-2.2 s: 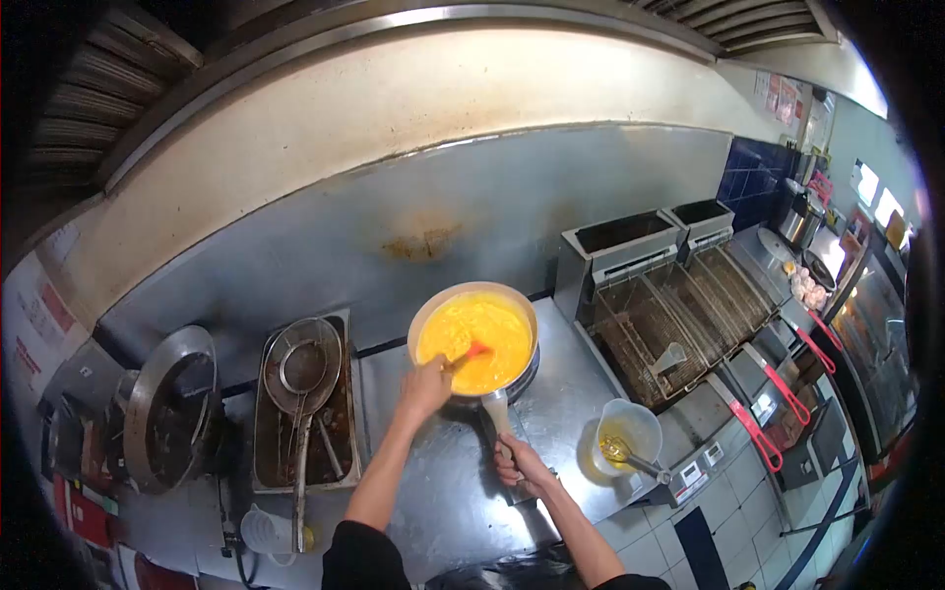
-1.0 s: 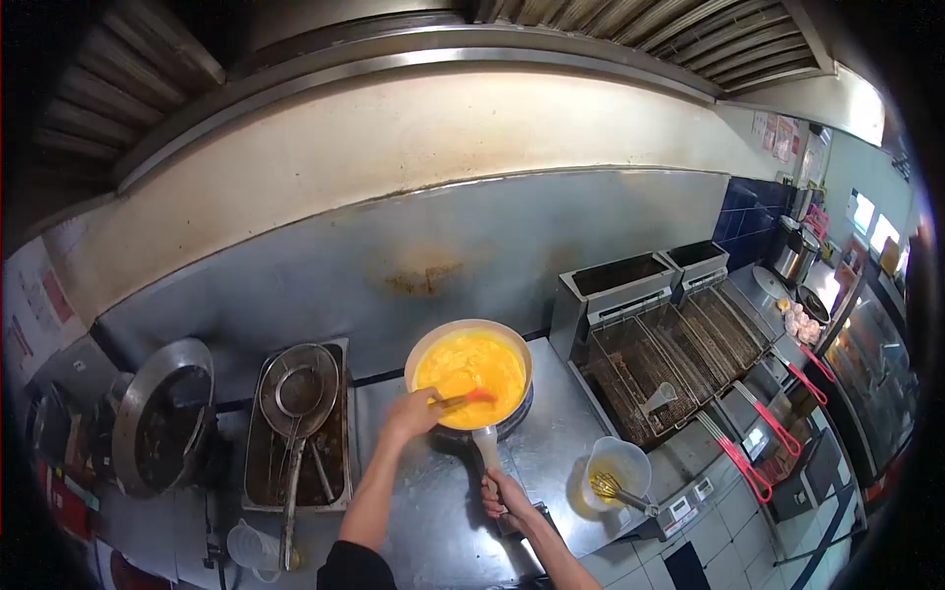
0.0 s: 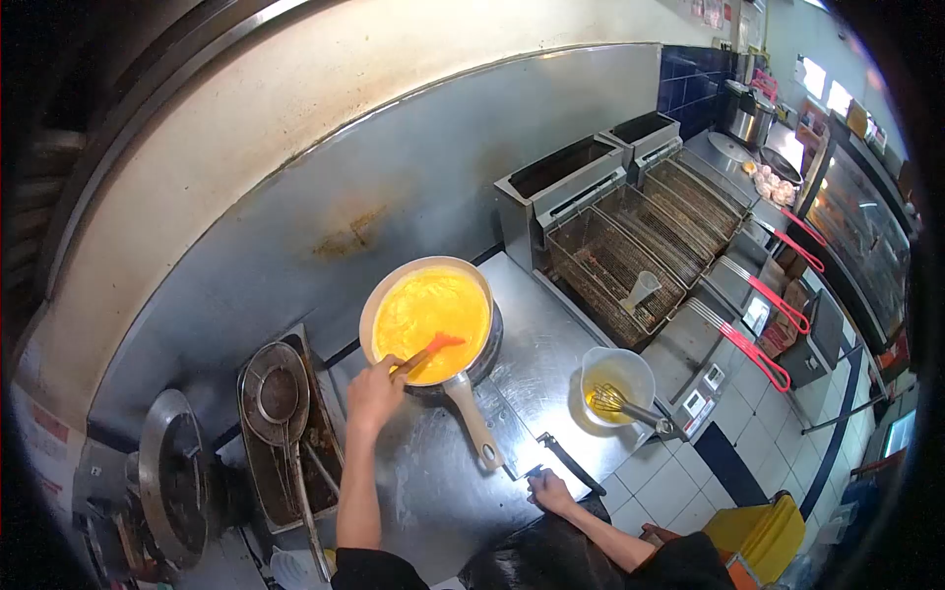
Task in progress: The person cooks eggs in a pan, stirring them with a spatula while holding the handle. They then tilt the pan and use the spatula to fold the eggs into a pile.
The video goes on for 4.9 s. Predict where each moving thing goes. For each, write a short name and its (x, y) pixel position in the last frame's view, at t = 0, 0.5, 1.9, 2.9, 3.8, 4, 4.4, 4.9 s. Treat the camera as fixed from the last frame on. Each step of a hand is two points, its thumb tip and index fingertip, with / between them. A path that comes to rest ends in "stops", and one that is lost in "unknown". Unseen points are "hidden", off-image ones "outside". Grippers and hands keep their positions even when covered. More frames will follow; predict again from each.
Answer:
red spatula with wooden handle: (425, 353) (414, 347) (413, 357) (406, 345) (385, 311) (399, 298) (355, 312) (416, 274)
left hand: (397, 373)/(394, 360) (397, 368)/(392, 357) (393, 375)/(388, 365) (383, 363)/(378, 355) (367, 337)/(372, 317) (378, 323)/(386, 301) (332, 326)/(332, 329) (378, 270)/(383, 270)
right hand: (530, 474)/(536, 477) (535, 470)/(531, 476) (537, 469)/(528, 484) (456, 421)/(456, 436) (465, 415)/(464, 433) (467, 414)/(468, 432) (466, 415)/(467, 431) (490, 397)/(497, 413)

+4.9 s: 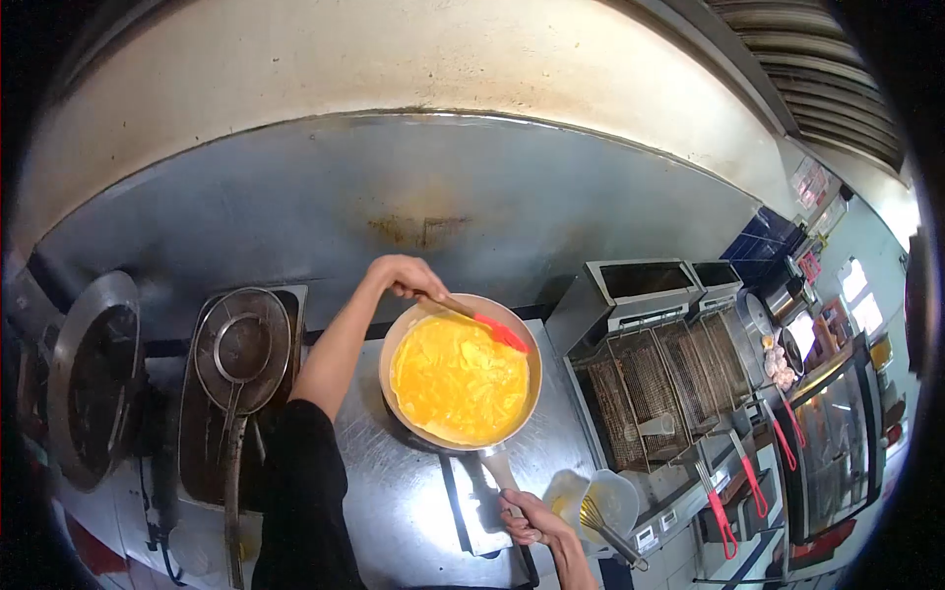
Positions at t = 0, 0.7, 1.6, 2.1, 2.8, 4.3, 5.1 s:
beige frying pan: (461, 373) (458, 380) (459, 395) (474, 396) (480, 399) stops
red spatula with wooden handle: (478, 319) (429, 369) (476, 368) (420, 455) (458, 406) (452, 407) (480, 428)
left hand: (441, 292)/(443, 292) (386, 335)/(400, 326) (462, 378)/(453, 381) (399, 464)/(390, 441) (435, 413)/(432, 395) (426, 413)/(425, 395) (449, 442)/(447, 425)
right hand: (507, 488)/(506, 504) (517, 487)/(519, 503) (480, 497)/(476, 511) (476, 498)/(471, 514) (481, 500)/(475, 513) (484, 551)/(492, 552) (493, 548)/(485, 551)

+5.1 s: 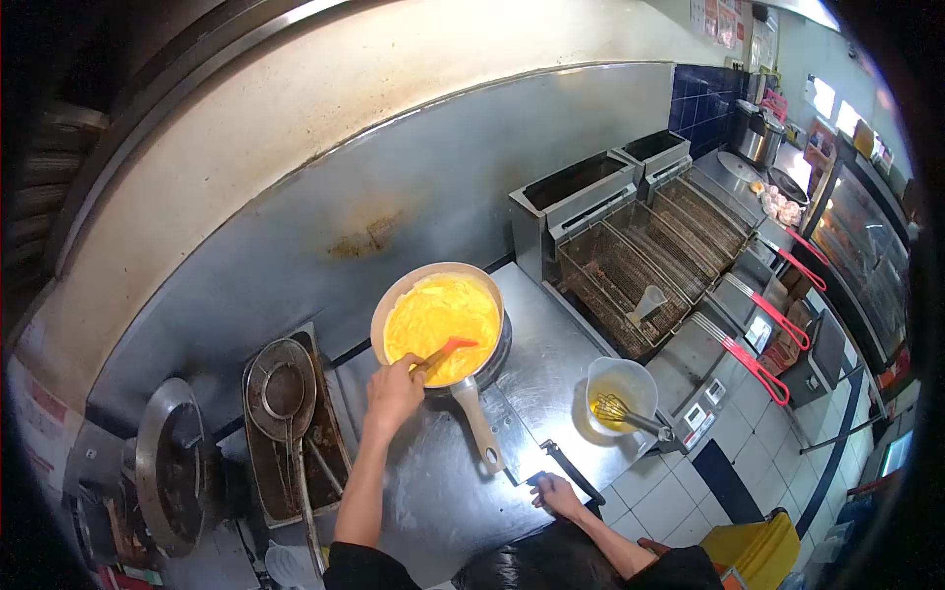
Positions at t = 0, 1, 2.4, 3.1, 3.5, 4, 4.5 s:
beige frying pan: (439, 327) (435, 330) (432, 323) (422, 319) (418, 316) (420, 321) (423, 329)
red spatula with wooden handle: (442, 353) (415, 358) (403, 310) (394, 289) (451, 292) (374, 331) (445, 352)
left hand: (419, 371)/(416, 360) (388, 365)/(388, 354) (389, 331)/(394, 316) (362, 295)/(366, 298) (416, 273)/(424, 274) (333, 319)/(344, 311) (417, 370)/(413, 369)
right hand: (538, 474)/(536, 481) (471, 411)/(466, 427) (483, 402)/(481, 421) (488, 398)/(491, 419) (503, 382)/(513, 403) (504, 383)/(512, 401) (491, 398)/(495, 416)

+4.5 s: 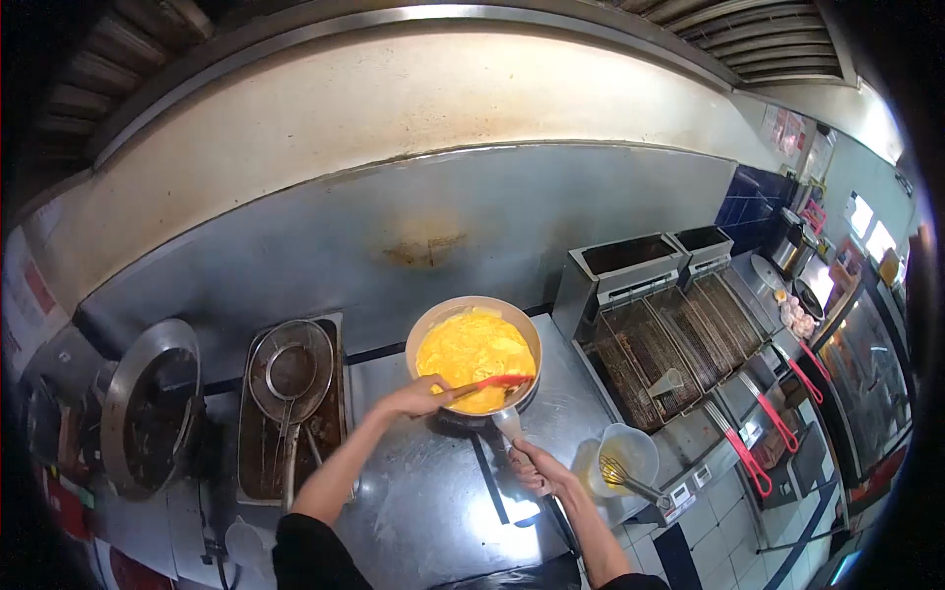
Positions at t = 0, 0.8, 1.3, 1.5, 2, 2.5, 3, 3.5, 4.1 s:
beige frying pan: (474, 357) (483, 360) stops
red spatula with wooden handle: (484, 383) (435, 408) (470, 377) (452, 383) (467, 367) (476, 387) (456, 384) (489, 399) (473, 385)
left hand: (454, 393)/(447, 392) (413, 416)/(409, 402) (449, 387)/(445, 376) (433, 388)/(427, 380) (455, 379)/(446, 369) (450, 395)/(443, 381) (427, 391)/(423, 380) (471, 419)/(466, 412) (462, 405)/(454, 399)
right hand: (517, 437)/(516, 454) (503, 441)/(499, 458) (503, 441)/(499, 458) (496, 445)/(491, 459) (498, 443)/(491, 459) (503, 441)/(495, 458) (505, 444)/(497, 460) (500, 445)/(490, 460) (495, 447)/(486, 462)

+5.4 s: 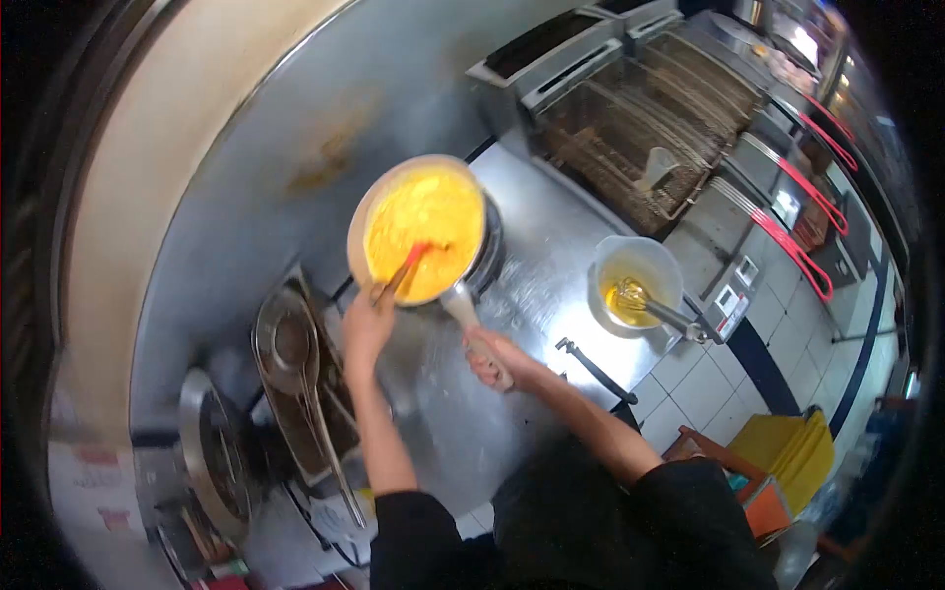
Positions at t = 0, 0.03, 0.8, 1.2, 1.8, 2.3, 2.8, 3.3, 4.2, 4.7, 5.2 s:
beige frying pan: (419, 232) (417, 234) (414, 231) (415, 232) (406, 235) (396, 240) (397, 238) (398, 237) (394, 240) (392, 248) (404, 239)
red spatula with wooden handle: (408, 265) (408, 260) (412, 267) (401, 282) (379, 277) (355, 266) (334, 238) (379, 198) (373, 296) (413, 240) (382, 291)
left hand: (388, 287)/(381, 281) (392, 286)/(385, 280) (388, 290)/(386, 280) (375, 297)/(375, 283) (352, 308)/(350, 292) (348, 307)/(343, 284) (319, 271)/(320, 255) (344, 210)/(354, 207) (330, 305)/(339, 294) (399, 263)/(395, 258) (372, 308)/(367, 302)
right hand: (472, 328)/(468, 344) (470, 328)/(466, 344) (470, 325)/(467, 342) (469, 325)/(467, 343) (465, 325)/(464, 346) (456, 329)/(458, 350) (473, 325)/(480, 344) (495, 299)/(504, 317) (480, 317)/(489, 332) (460, 330)/(469, 349) (460, 330)/(465, 348)

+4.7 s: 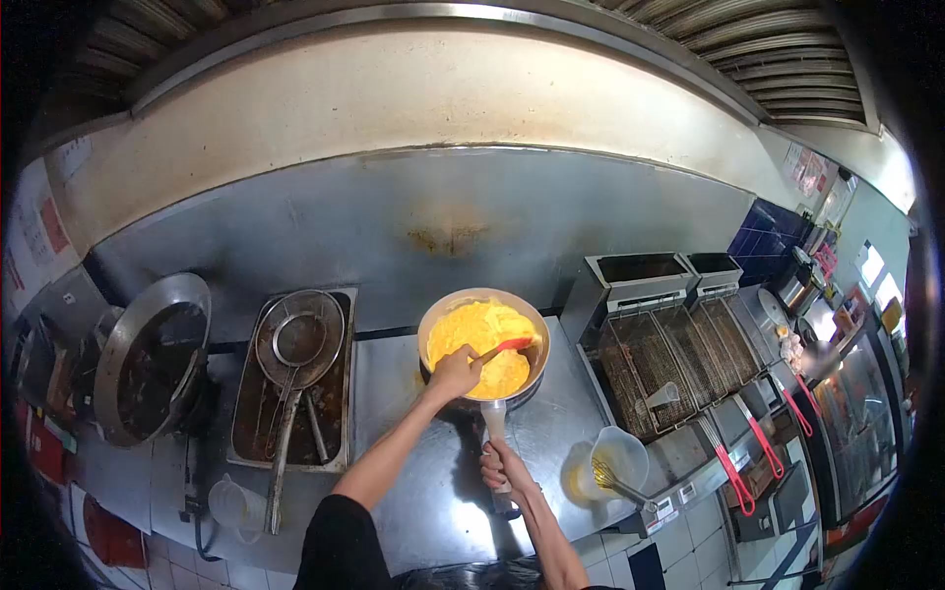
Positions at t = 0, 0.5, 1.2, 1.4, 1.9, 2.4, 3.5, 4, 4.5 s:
beige frying pan: (484, 347) (494, 346) (496, 349) (493, 348) (489, 349) (486, 344) (504, 349) stops
red spatula with wooden handle: (496, 351) (460, 370) (484, 374) (471, 354) (487, 374) (465, 348) (482, 361) (476, 370) (479, 347)
left hand: (477, 359)/(471, 354) (446, 377)/(441, 369) (465, 376)/(458, 367) (466, 360)/(456, 354) (469, 369)/(463, 357) (453, 358)/(449, 350) (458, 370)/(457, 357) (446, 370)/(440, 355) (458, 349)/(456, 339)

